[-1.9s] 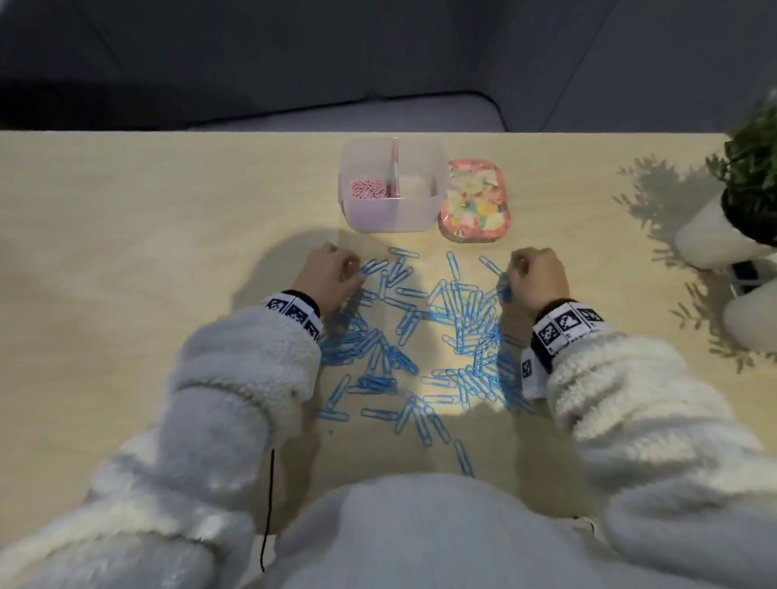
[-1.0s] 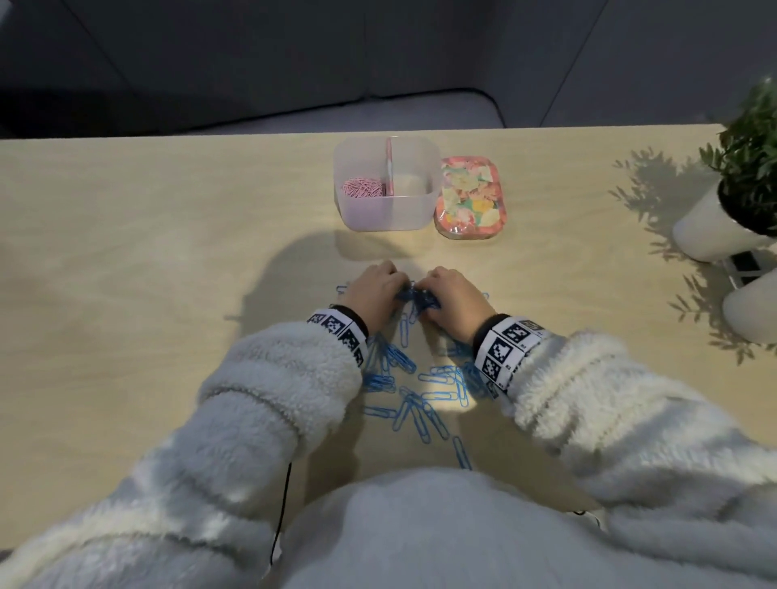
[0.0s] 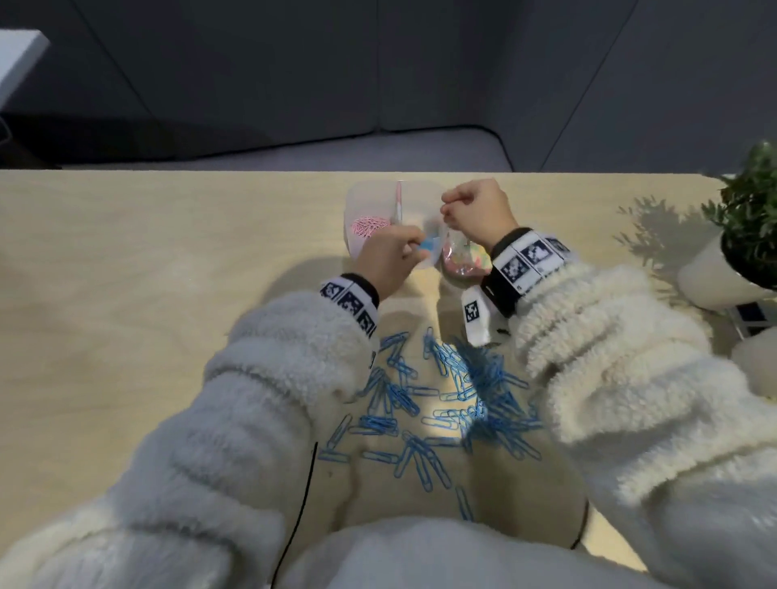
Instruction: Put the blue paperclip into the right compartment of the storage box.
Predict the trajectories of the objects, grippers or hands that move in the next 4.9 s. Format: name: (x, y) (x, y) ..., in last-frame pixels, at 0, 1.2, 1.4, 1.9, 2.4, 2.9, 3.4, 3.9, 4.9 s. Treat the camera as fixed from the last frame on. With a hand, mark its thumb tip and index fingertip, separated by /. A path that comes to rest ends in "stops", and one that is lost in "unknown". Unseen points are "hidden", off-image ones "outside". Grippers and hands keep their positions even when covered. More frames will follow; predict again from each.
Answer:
bunch of blue paperclips: hidden hidden (449, 357) (463, 332) (444, 209) hidden hidden hidden hidden
bunch of blue paperclips: hidden hidden (432, 350) (420, 340) (406, 329) (415, 223) hidden hidden hidden
left hand: (423, 250)/(423, 248) (428, 366)/(434, 330) (428, 356)/(436, 339) (408, 343)/(418, 334) (402, 332)/(405, 327) (408, 222)/(407, 219) (402, 246)/(405, 245) (327, 395)/(319, 359) (353, 369)/(351, 362)
right hand: (447, 212)/(437, 210) (449, 366)/(470, 345) (442, 377)/(446, 349) (462, 339)/(464, 335) (436, 202)/(442, 197) (434, 198)/(423, 201) (454, 270)/(440, 271) (345, 353)/(339, 339) (388, 359)/(385, 356)

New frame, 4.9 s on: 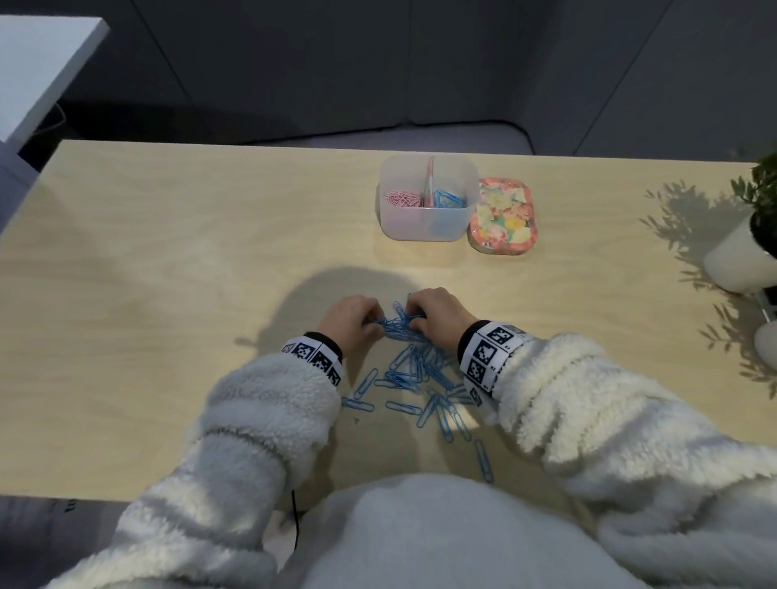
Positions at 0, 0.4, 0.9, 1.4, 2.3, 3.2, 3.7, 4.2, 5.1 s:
bunch of blue paperclips: (412, 322) (452, 199) hidden hidden hidden hidden hidden hidden hidden
bunch of blue paperclips: (385, 325) (395, 324) (429, 213) (463, 197) hidden hidden hidden hidden hidden
bunch of blue paperclips: hidden hidden hidden hidden hidden hidden (431, 330) (463, 224) hidden
bunch of blue paperclips: hidden hidden hidden hidden hidden hidden (414, 329) (407, 309) (459, 199)
left hand: (381, 328)/(379, 322) (387, 319)/(385, 316) (426, 219)/(432, 218) (460, 187)/(458, 185) (375, 375)/(364, 343) (374, 346)/(378, 342) (412, 330)/(413, 322) (404, 313)/(401, 309) (456, 198)/(446, 195)
right hand: (413, 321)/(411, 319) (457, 210)/(464, 204) (473, 183)/(461, 182) (520, 257)/(507, 256) (483, 428)/(493, 371) (450, 321)/(466, 316) (439, 328)/(428, 322) (462, 233)/(472, 232) (498, 237)/(489, 238)

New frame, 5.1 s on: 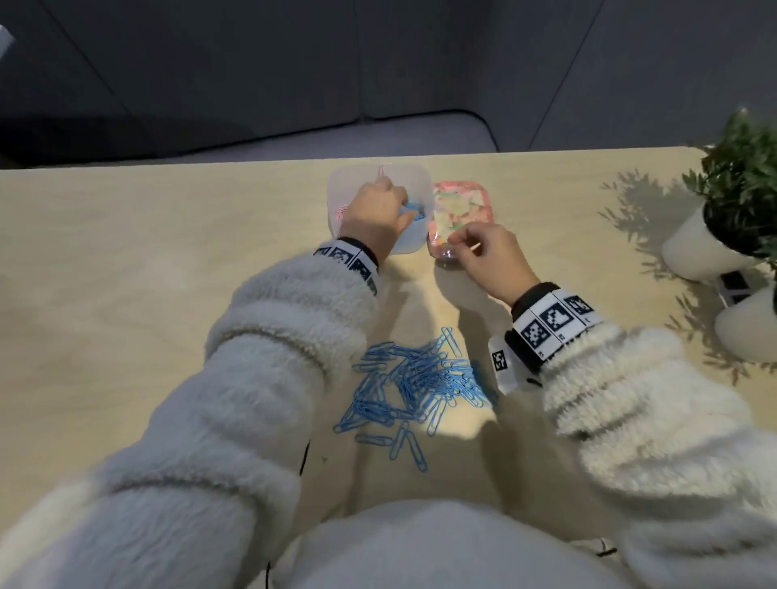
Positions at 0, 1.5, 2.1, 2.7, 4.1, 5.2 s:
bunch of blue paperclips: hidden (436, 253) (404, 207) hidden hidden hidden
bunch of blue paperclips: hidden hidden hidden hidden (405, 379) (423, 184)
left hand: (408, 211)/(399, 208) (380, 344)/(383, 336) (386, 218)/(390, 205) (387, 254)/(389, 257) (382, 417)/(393, 344) (393, 334)/(399, 331)
right hand: (456, 250)/(447, 252) (427, 251)/(430, 246) (414, 181)/(412, 175) (449, 280)/(437, 278) (415, 404)/(412, 351) (415, 181)/(414, 167)

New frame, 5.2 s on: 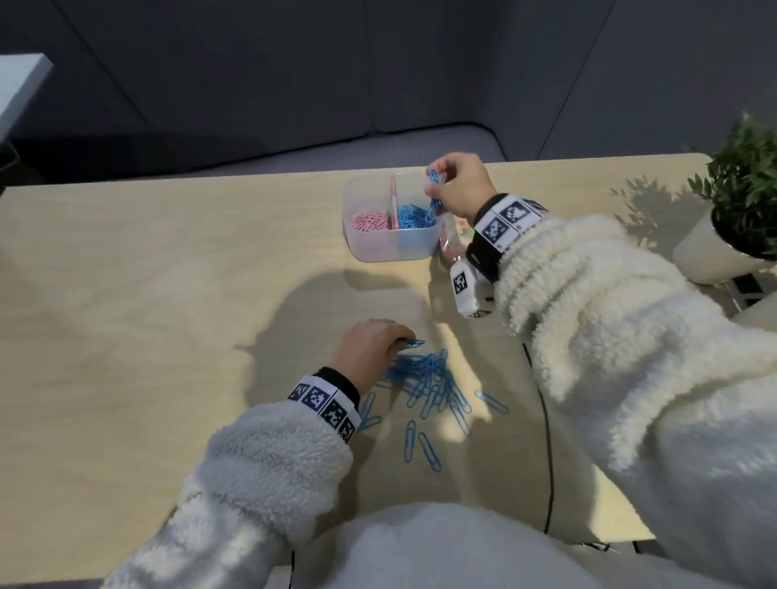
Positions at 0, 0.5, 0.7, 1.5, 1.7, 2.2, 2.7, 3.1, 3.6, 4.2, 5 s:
bunch of blue paperclips: (410, 344) (427, 215) hidden hidden hidden hidden hidden hidden hidden hidden hidden
bunch of blue paperclips: (425, 379) (425, 379) (425, 379) (421, 376) (421, 377) (410, 368) (440, 298) (423, 183) hidden hidden hidden
bunch of blue paperclips: hidden hidden hidden hidden hidden hidden (395, 358) (398, 334) (421, 206) hidden hidden
bunch of blue paperclips: hidden hidden hidden hidden hidden hidden (447, 396) (447, 396) (447, 396) (447, 396) (431, 400)
bunch of blue paperclips: hidden hidden hidden hidden hidden hidden hidden (365, 415) (365, 415) (365, 415) (393, 402)
left hand: (406, 336)/(412, 333) (420, 209)/(426, 207) (413, 199)/(415, 207) (378, 359)/(385, 348) (399, 379)/(391, 344) (398, 370)/(402, 354) (386, 357)/(392, 351) (390, 332)/(392, 328) (409, 207)/(409, 201) (367, 342)/(366, 331) (381, 413)/(379, 401)
right hand: (426, 189)/(426, 176) (471, 193)/(457, 180) (488, 264)/(474, 260) (455, 365)/(446, 355) (443, 351)/(447, 341) (426, 369)/(413, 357) (447, 299)/(439, 293) (432, 195)/(430, 191) (475, 231)/(455, 233) (479, 398)/(475, 370) (423, 434)/(430, 400)

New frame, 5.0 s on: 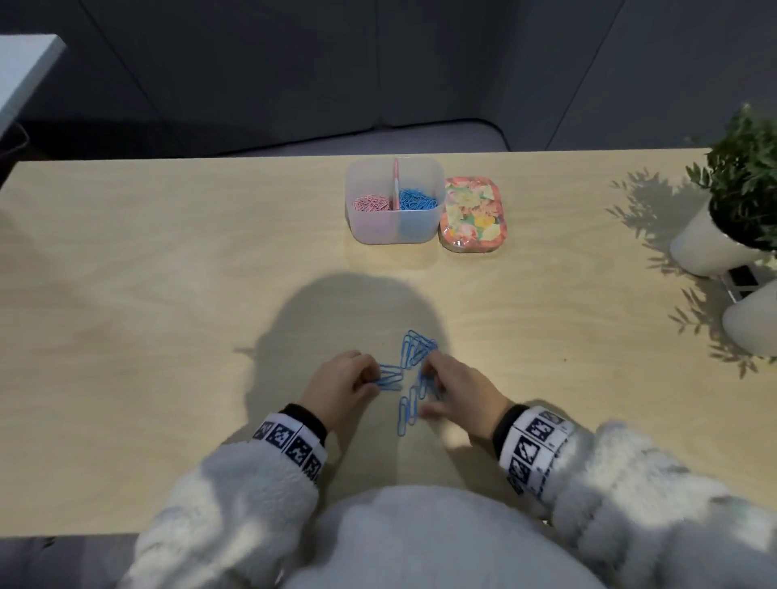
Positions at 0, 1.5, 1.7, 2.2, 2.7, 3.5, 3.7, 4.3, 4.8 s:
bunch of blue paperclips: (426, 379) (431, 249) (439, 188) hidden hidden hidden hidden hidden hidden
bunch of blue paperclips: (388, 378) (389, 352) (386, 347) (409, 241) hidden hidden hidden hidden hidden
bunch of blue paperclips: hidden (449, 352) (449, 352) (449, 352) (449, 352) (454, 357) (461, 357) (476, 316) (429, 177)
left hand: (376, 388)/(375, 377) (386, 353)/(386, 344) (382, 346)/(383, 340) (410, 250)/(408, 242) (423, 189)/(420, 181) (428, 362)/(429, 357) (429, 381)/(440, 378) (417, 227)/(414, 229) (375, 176)/(370, 167)
right hand: (416, 410)/(425, 378) (432, 254)/(436, 253) (439, 192)/(442, 194) (439, 174)/(429, 176) (476, 290)/(462, 293) (460, 358)/(459, 357) (469, 363)/(461, 361) (483, 322)/(487, 317) (428, 178)/(427, 170)

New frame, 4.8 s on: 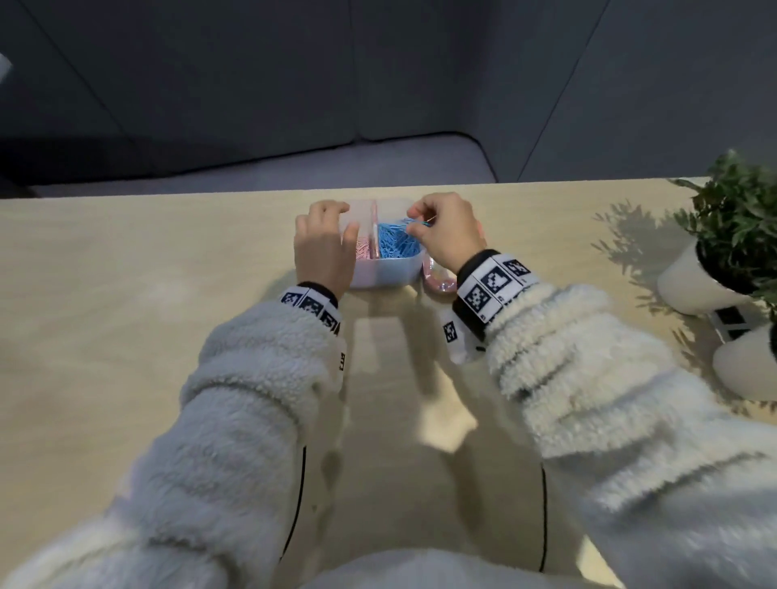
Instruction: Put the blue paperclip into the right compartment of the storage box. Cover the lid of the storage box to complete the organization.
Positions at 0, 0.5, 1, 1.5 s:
translucent divided storage box: (375, 243) (376, 245) (382, 295) (387, 331)
pink floral lid: (452, 257) (455, 251) (483, 236) (387, 286)
left hand: (351, 223)/(345, 211) (330, 245)/(319, 216) (337, 298)/(324, 267) (331, 259)/(347, 258)
right hand: (408, 225)/(407, 216) (446, 277)/(490, 273) (519, 222)/(538, 193) (410, 253)/(423, 253)

